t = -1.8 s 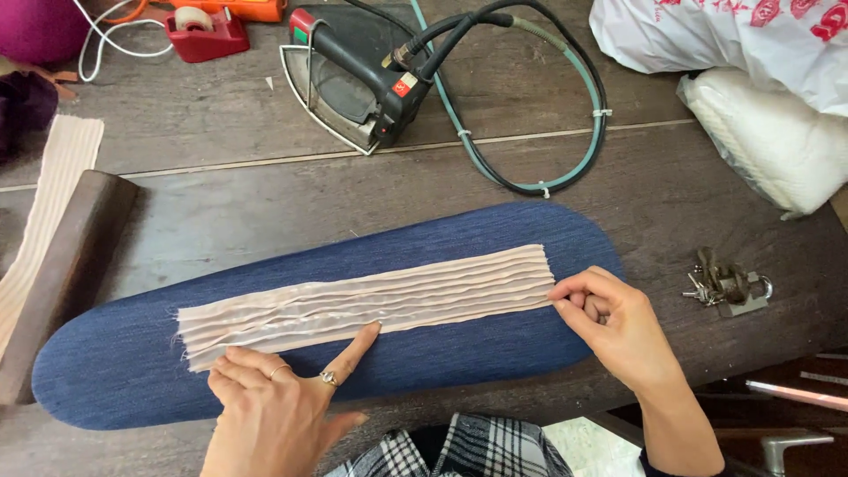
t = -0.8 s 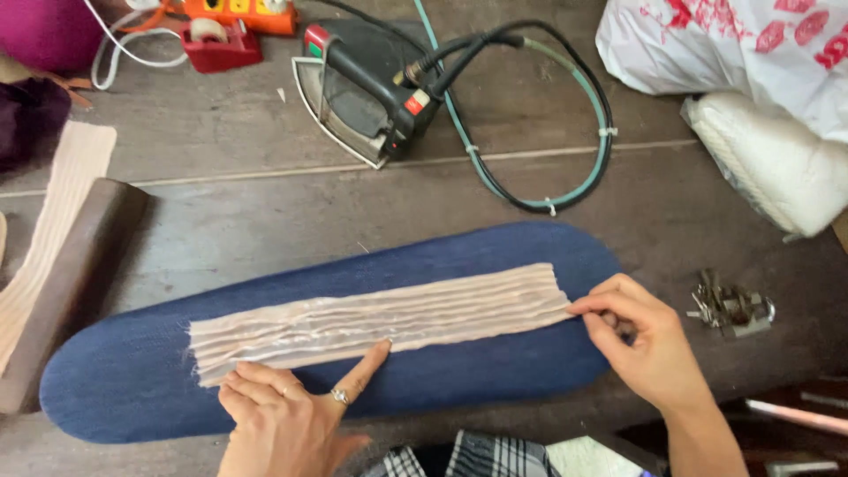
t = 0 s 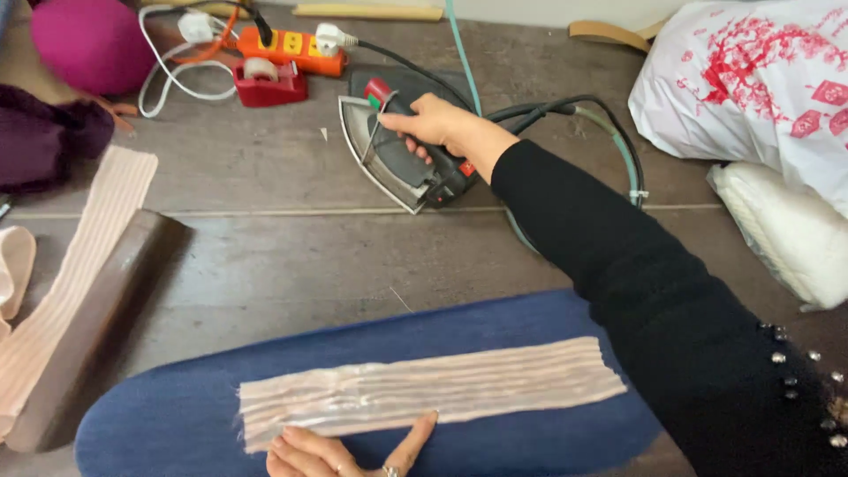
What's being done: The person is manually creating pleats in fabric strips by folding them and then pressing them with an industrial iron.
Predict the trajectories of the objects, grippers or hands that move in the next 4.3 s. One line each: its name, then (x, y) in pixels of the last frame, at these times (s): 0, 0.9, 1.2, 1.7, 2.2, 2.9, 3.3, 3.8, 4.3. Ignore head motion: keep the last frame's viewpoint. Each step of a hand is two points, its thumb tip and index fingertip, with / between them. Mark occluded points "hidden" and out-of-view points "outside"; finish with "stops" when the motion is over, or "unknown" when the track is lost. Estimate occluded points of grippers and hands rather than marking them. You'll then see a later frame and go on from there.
industrial steam iron with red knob: (413, 148) (710, 369) (711, 361) (658, 353) (650, 369) (686, 374) (708, 392) (660, 428) (636, 428)
right hand: (380, 121)/(405, 137) (696, 339)/(686, 311) (702, 346)/(704, 320) (638, 352)/(650, 315) (619, 369)/(627, 321) (648, 367)/(659, 329) (645, 368)/(705, 367) (613, 402)/(639, 358) (609, 398)/(631, 359)

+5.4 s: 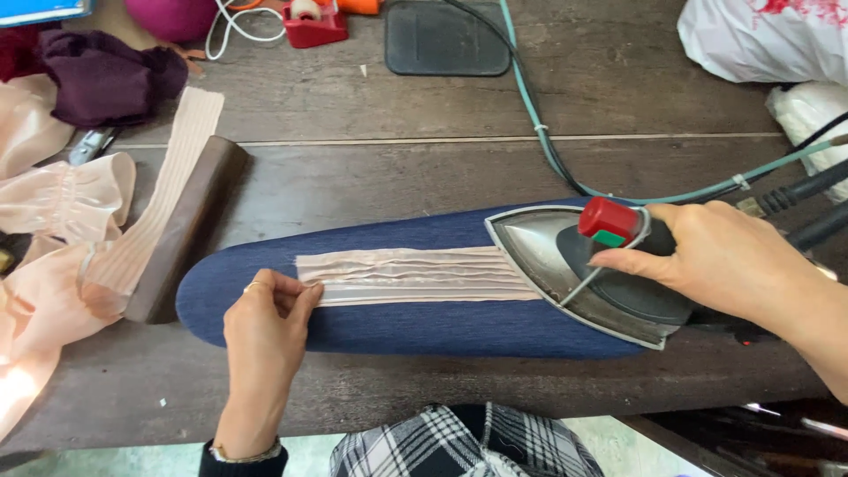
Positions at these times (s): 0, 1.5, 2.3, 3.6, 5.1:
industrial steam iron with red knob: (620, 272) (582, 273) (547, 275) (485, 277) (498, 280)
pleated pale pink fabric strip: (457, 274) (455, 275) (448, 275) (394, 281) (407, 281)
left hand: (319, 289)/(300, 296) (297, 299)/(322, 266) (314, 287)/(313, 268) (302, 281)/(302, 287) (295, 291)/(321, 258)
right hand: (597, 261)/(637, 233) (544, 265)/(596, 257) (511, 269)/(572, 254) (450, 283)/(515, 251) (466, 287)/(534, 262)

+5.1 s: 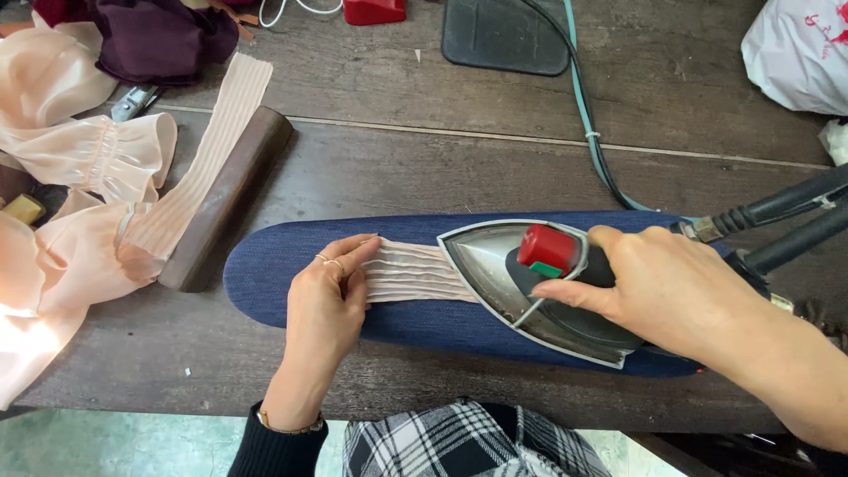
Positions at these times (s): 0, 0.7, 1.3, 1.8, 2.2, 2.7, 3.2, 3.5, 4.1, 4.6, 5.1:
industrial steam iron with red knob: (572, 289) (659, 287) (651, 290) (594, 289) (554, 290) (523, 290) (502, 288) (479, 290) (458, 290) (428, 292) (361, 298)
pleated pale pink fabric strip: (464, 278) (513, 280) (521, 281) (472, 282) (425, 286) (386, 293) (346, 297) (324, 306) (300, 323) (541, 301) (541, 301)
left hand: (352, 277)/(380, 245) (350, 278)/(379, 248) (352, 295)/(378, 254) (347, 300)/(375, 252) (349, 295)/(375, 253) (347, 298)/(372, 254) (346, 288)/(350, 267) (344, 289)/(342, 281) (339, 316)/(339, 309) (241, 322)/(245, 317) (178, 304)/(178, 293)
right hand: (540, 293)/(610, 274) (652, 290)/(670, 255) (641, 293)/(678, 264) (569, 294)/(634, 279) (523, 297)/(584, 262) (479, 299)/(549, 272) (456, 300)/(528, 274) (426, 303)/(501, 274) (400, 308)/(478, 274) (345, 317)/(424, 273) (279, 349)/(344, 299)

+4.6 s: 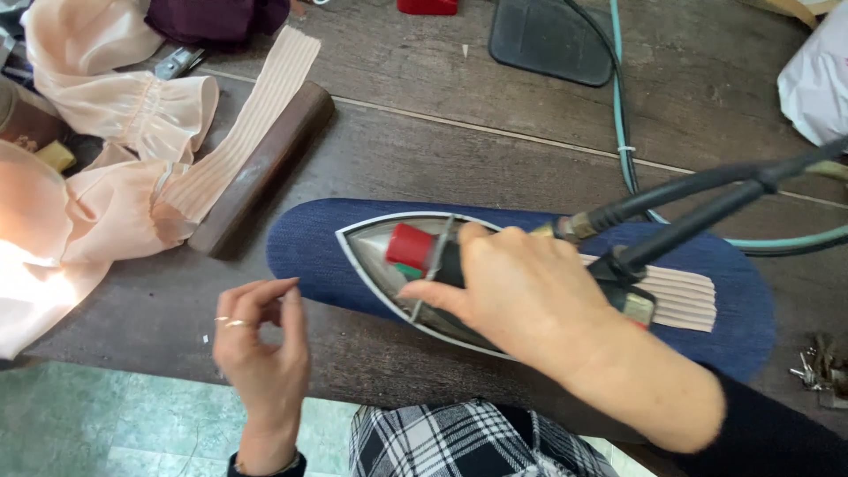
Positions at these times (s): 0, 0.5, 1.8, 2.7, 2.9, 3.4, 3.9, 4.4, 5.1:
industrial steam iron with red knob: (474, 281) (405, 280) (581, 71) (551, 66) stops
pleated pale pink fabric strip: (669, 297) (669, 297) (669, 297) (621, 243) (614, 268) (600, 283) (573, 261) (556, 284) (530, 288)
left hand: (290, 289)/(296, 284) (225, 265)/(228, 254) (379, 220)/(379, 212) (421, 238)/(418, 233) (421, 252)/(415, 238) (411, 252)/(409, 249) (383, 267)/(402, 259) (377, 307)/(406, 289) (555, 349)/(569, 283)
right hand: (402, 294)/(480, 260) (336, 318)/(400, 277) (583, 14)/(602, 23) (706, 275)/(703, 261) (696, 287)/(697, 276) (698, 289)/(706, 287) (701, 314)/(692, 310) (717, 340)/(695, 333) (655, 341)/(667, 289)

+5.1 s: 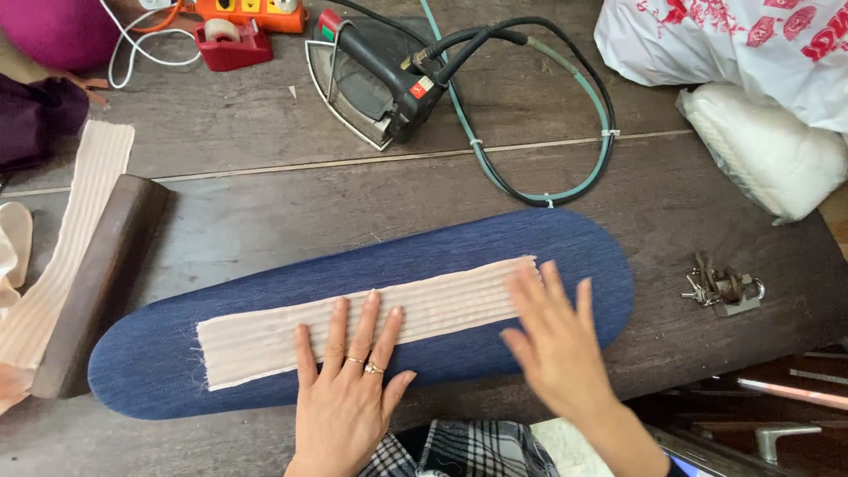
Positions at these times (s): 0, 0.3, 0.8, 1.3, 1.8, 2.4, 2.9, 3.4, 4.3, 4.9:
industrial steam iron with red knob: (375, 82) (375, 82) (375, 82) (374, 86) (524, 112) (673, 446) (631, 421) (632, 418) (597, 340) (650, 246)
left hand: (415, 374)/(399, 310) (410, 373)/(390, 311) (186, 331)/(161, 296) (190, 317)/(165, 287) (276, 309)/(269, 281) (482, 292)/(514, 281) (483, 292)/(515, 281) (491, 283)/(517, 271) (414, 314)/(426, 294) (352, 341)/(356, 316)
right hand: (503, 333)/(505, 276) (486, 340)/(485, 282) (401, 90)/(401, 59) (317, 43)/(343, 64) (498, 61)/(531, 95) (678, 416)/(693, 429) (621, 429)/(638, 405) (624, 424)/(649, 402) (577, 322)/(616, 289) (631, 180)/(691, 231)

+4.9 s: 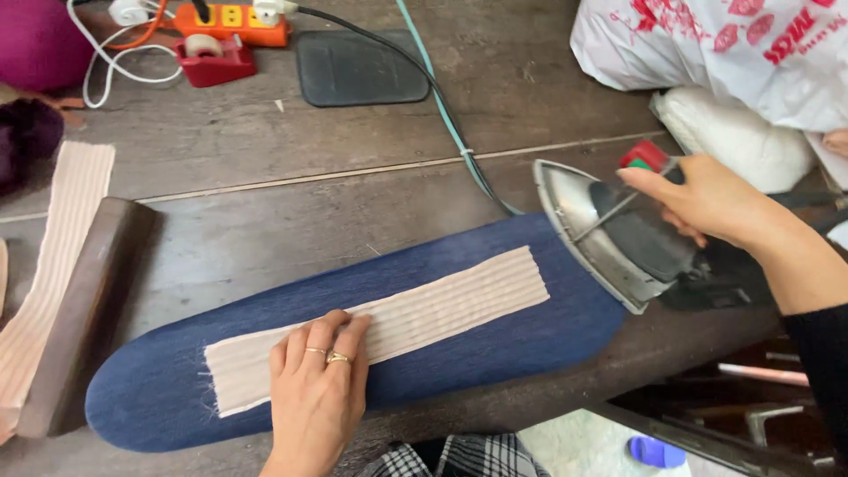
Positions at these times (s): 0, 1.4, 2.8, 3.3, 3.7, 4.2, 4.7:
industrial steam iron with red knob: (639, 236) (548, 299) (613, 301) (597, 298) (604, 278) (632, 305) (604, 291)
left hand: (361, 343)/(365, 317) (341, 353)/(342, 324) (449, 300)/(458, 270) (422, 284)/(418, 256) (390, 315)/(391, 302) (454, 257)/(456, 258) (452, 255)/(456, 249)
right hand: (620, 174)/(679, 219) (526, 321)/(553, 273) (602, 299)/(613, 279) (574, 294)/(590, 265) (591, 252)/(607, 258) (623, 304)/(632, 284) (593, 301)/(619, 281)

